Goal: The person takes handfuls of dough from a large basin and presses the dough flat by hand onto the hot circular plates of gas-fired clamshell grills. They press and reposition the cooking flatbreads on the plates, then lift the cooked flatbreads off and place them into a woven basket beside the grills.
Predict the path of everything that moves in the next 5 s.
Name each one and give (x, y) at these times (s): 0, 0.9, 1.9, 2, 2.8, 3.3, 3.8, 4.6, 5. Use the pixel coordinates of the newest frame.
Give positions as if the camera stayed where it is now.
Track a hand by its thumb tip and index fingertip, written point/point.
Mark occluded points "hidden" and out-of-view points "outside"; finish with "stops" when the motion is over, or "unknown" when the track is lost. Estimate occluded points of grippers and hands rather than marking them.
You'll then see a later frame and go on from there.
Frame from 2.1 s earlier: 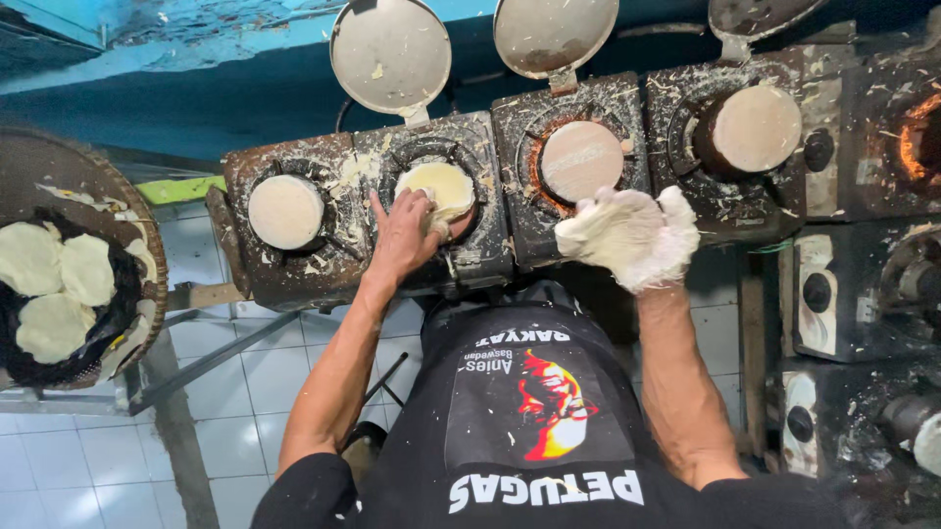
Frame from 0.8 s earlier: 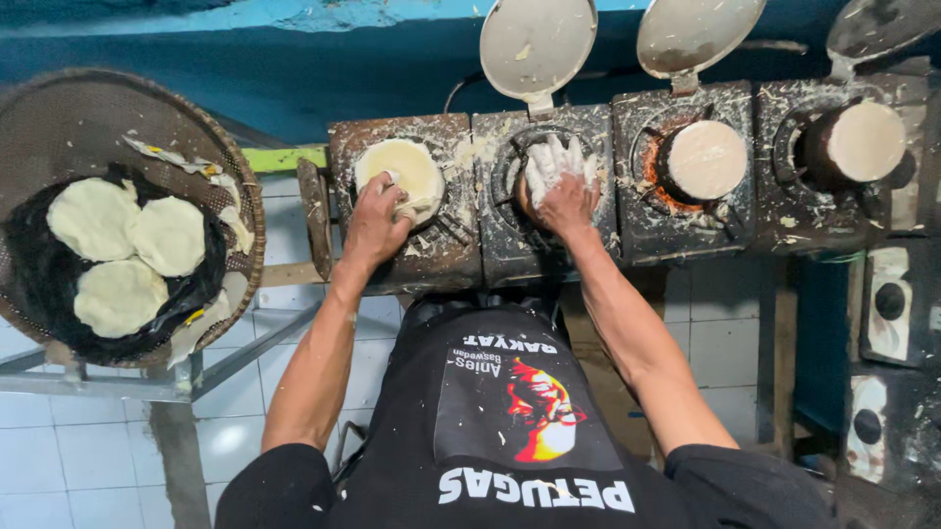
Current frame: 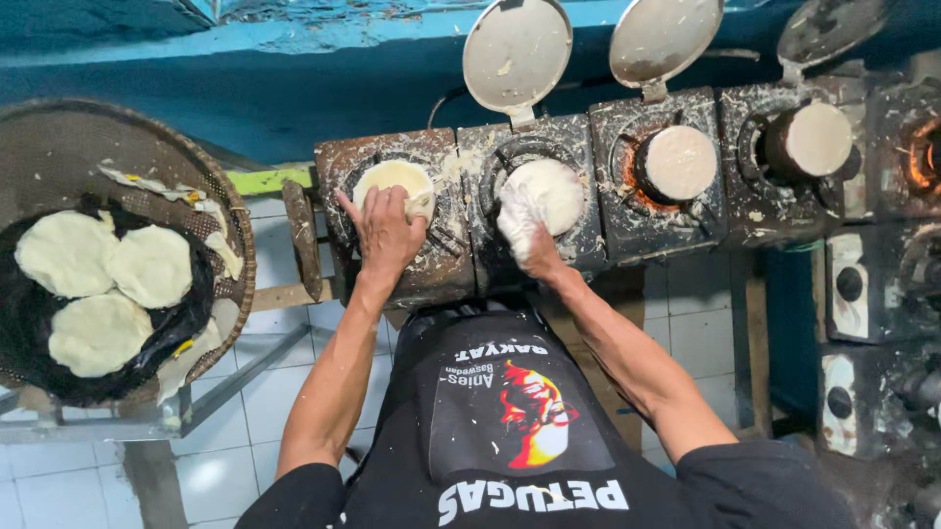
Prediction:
handful of white dough: (535, 203) (547, 184) (588, 216) (595, 218) (551, 293) (477, 268) (470, 267) (476, 218) (404, 204)
stack of thin round flatbreads: (394, 193) (382, 197) (377, 203) (378, 202) (364, 183) (191, 229) (82, 247) (76, 257) (76, 257)
left hand: (415, 218)/(404, 202) (424, 221)/(396, 203) (381, 238)/(376, 219) (387, 240)/(384, 221) (338, 181)/(356, 177) (177, 247)/(168, 210) (90, 265)/(12, 256) (147, 243)/(132, 229) (314, 220)/(348, 212)
right hand: (509, 220)/(508, 184) (516, 193)/(520, 168) (615, 171)/(573, 184) (616, 180)/(574, 185) (584, 264)/(542, 254) (488, 230)/(456, 231) (477, 230)/(453, 230) (465, 201)/(455, 200) (374, 214)/(373, 183)

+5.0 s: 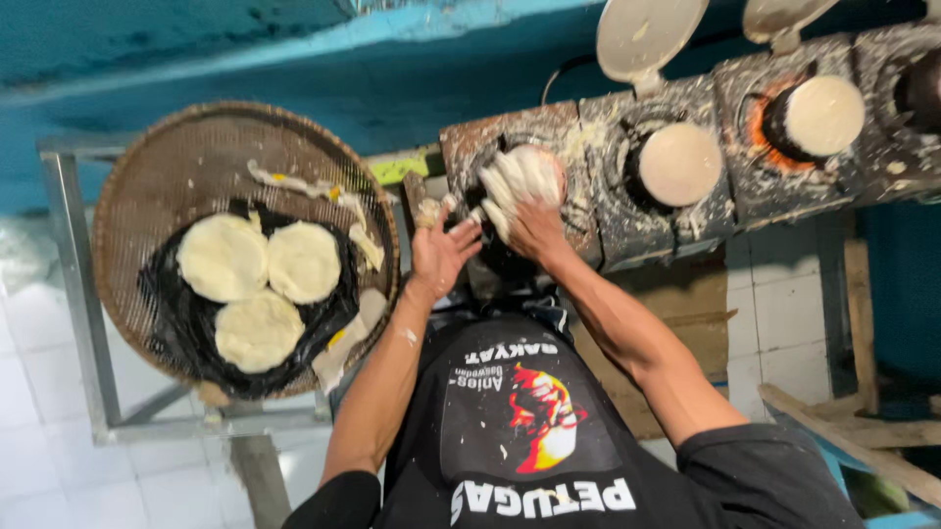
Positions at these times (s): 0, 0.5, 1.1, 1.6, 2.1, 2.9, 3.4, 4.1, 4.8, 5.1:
handful of white dough: (520, 185) (539, 181) (529, 183) (606, 171) (634, 244) (848, 432) outside outside outside outside
left hand: (426, 209)/(450, 199) (436, 206)/(465, 196) (437, 210)/(466, 201) (432, 220)/(455, 209) (444, 247)/(447, 226) (758, 290)/(765, 289) (914, 368)/(923, 376) outside outside outside
right hand: (491, 197)/(489, 166) (514, 192)/(517, 168) (525, 191)/(521, 160) (591, 157)/(604, 155) (664, 212)/(620, 223) (884, 431)/(850, 392) outside outside outside outside

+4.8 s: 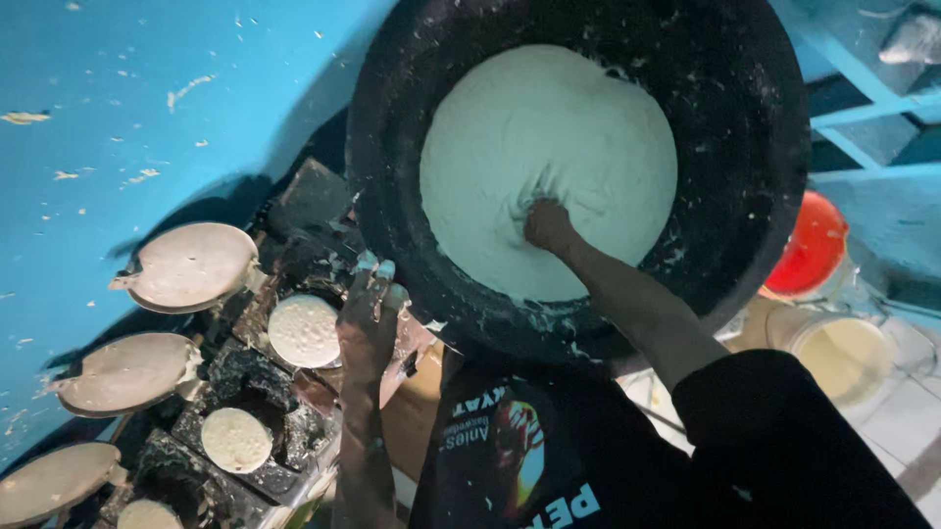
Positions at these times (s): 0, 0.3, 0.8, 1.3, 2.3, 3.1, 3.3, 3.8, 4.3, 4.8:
handful of white dough: (532, 215) (552, 265) (719, 119) (650, 155) (569, 187) (306, 324) (301, 304) (291, 297) (286, 313) (310, 296)
stack of thin round flatbreads: (304, 331) (304, 331) (304, 331) (304, 331) (233, 412) (240, 421) (251, 409) (243, 410) stops
left hand: (397, 291)/(386, 266) (396, 283)/(387, 260) (300, 343)/(277, 331) (255, 328)/(226, 316) (229, 427)/(187, 427) (268, 425)/(235, 433) (304, 407)/(275, 402) (293, 409)/(259, 404) (280, 413)/(261, 405) (293, 418)/(253, 410)
right hand: (523, 223)/(530, 222) (553, 277)/(558, 277) (679, 157)/(665, 157) (657, 121)/(645, 121) (573, 150)/(545, 157) (322, 379)/(317, 357) (303, 329)/(304, 307) (275, 317)/(277, 292) (278, 345)/(274, 321) (301, 272)/(295, 263)

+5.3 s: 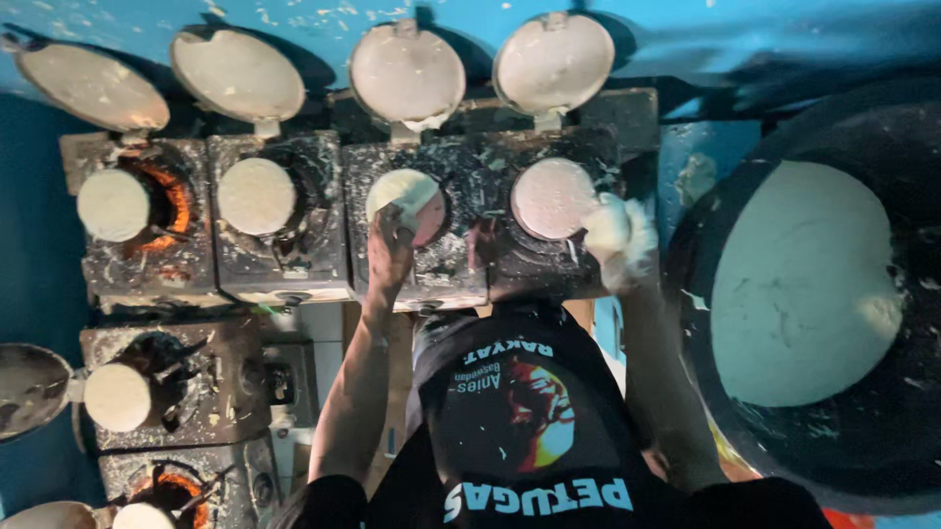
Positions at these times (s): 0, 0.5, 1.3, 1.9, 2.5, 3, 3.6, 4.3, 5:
handful of white dough: (619, 235) (455, 228) (433, 210) (413, 223) (447, 187) (496, 172) (453, 176) (483, 227) (483, 220)
stack of thin round flatbreads: (401, 203) (240, 152) (286, 186) (281, 188) (279, 195) (273, 195) (262, 195) (255, 194) (176, 221)
left hand: (405, 223)/(401, 208) (259, 186)/(263, 169) (310, 217)/(300, 190) (306, 212)/(295, 193) (310, 218)/(299, 210) (315, 213)/(289, 203) (315, 215)/(272, 196) (280, 179)/(260, 189) (199, 257)/(189, 237)
right hand: (633, 206)/(594, 202) (442, 230)/(433, 218) (413, 236)/(413, 215) (393, 238)/(395, 217) (411, 185)/(422, 170) (479, 141)/(471, 145) (451, 150)/(432, 167) (478, 203)/(449, 211) (492, 186)/(460, 188)

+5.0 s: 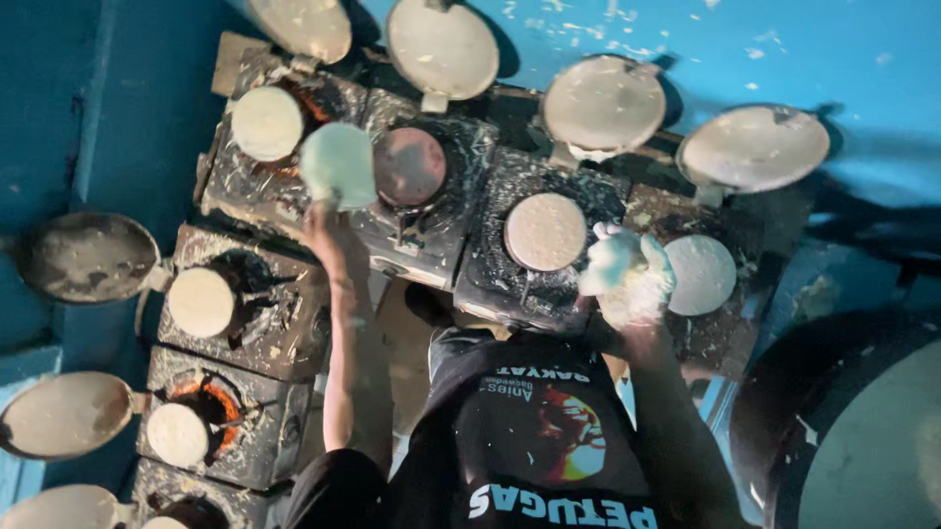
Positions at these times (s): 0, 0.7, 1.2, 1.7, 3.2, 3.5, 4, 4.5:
handful of white dough: (626, 273) (420, 152) (449, 151) (445, 166) (483, 180) (430, 211) (377, 167) (296, 113)
stack of thin round flatbreads: (338, 166) (179, 303) (194, 302) (205, 305) (167, 291) (167, 291) (167, 291) (199, 294)
thin round flatbread: (268, 123) (268, 123) (268, 123) (268, 123) (268, 123) (274, 131) (267, 124) (154, 285)
left hand: (335, 203)/(333, 181) (229, 324)/(219, 309) (255, 334)/(228, 309) (256, 329)/(224, 302) (307, 179)/(294, 141) (258, 133)/(258, 122) (296, 136)/(272, 120) (211, 310)/(188, 283)
right hand: (650, 246)/(616, 235) (388, 152)/(385, 137) (430, 139)/(440, 110) (429, 169)/(439, 137) (509, 135)/(463, 142) (435, 176)/(418, 167) (375, 126)/(350, 136) (290, 144)/(284, 130)

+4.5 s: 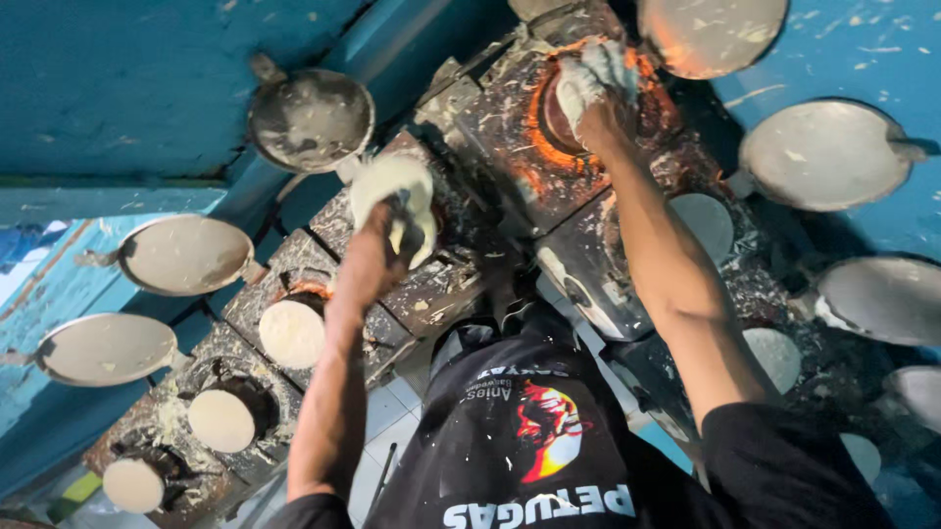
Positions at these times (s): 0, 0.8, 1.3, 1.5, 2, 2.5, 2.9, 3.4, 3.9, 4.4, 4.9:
handful of white dough: (594, 79) (620, 77) (589, 95) (593, 79) (509, 114) (561, 151) (474, 210) (407, 224) (400, 227) (410, 211) (449, 144)
stack of thin round flatbreads: (414, 222) (409, 222) (403, 220) (401, 220) (396, 221) (394, 216) (278, 247) (304, 309) stops
left hand: (411, 240)/(403, 199) (434, 270)/(422, 237) (425, 253)/(413, 231) (421, 258)/(407, 230) (418, 252)/(407, 227) (415, 245)/(402, 219) (276, 265)/(267, 245) (328, 344)/(314, 328) (337, 342)/(323, 317) (336, 349)/(315, 321) (337, 352)/(311, 319)
right hand: (563, 104)/(563, 84) (602, 92)/(623, 74) (554, 122)/(544, 81) (578, 102)/(586, 69) (491, 124)/(504, 103) (571, 101)/(541, 103) (459, 185)/(445, 173) (397, 249)/(373, 222) (394, 240)/(352, 214) (389, 208)/(376, 185) (419, 154)/(438, 142)

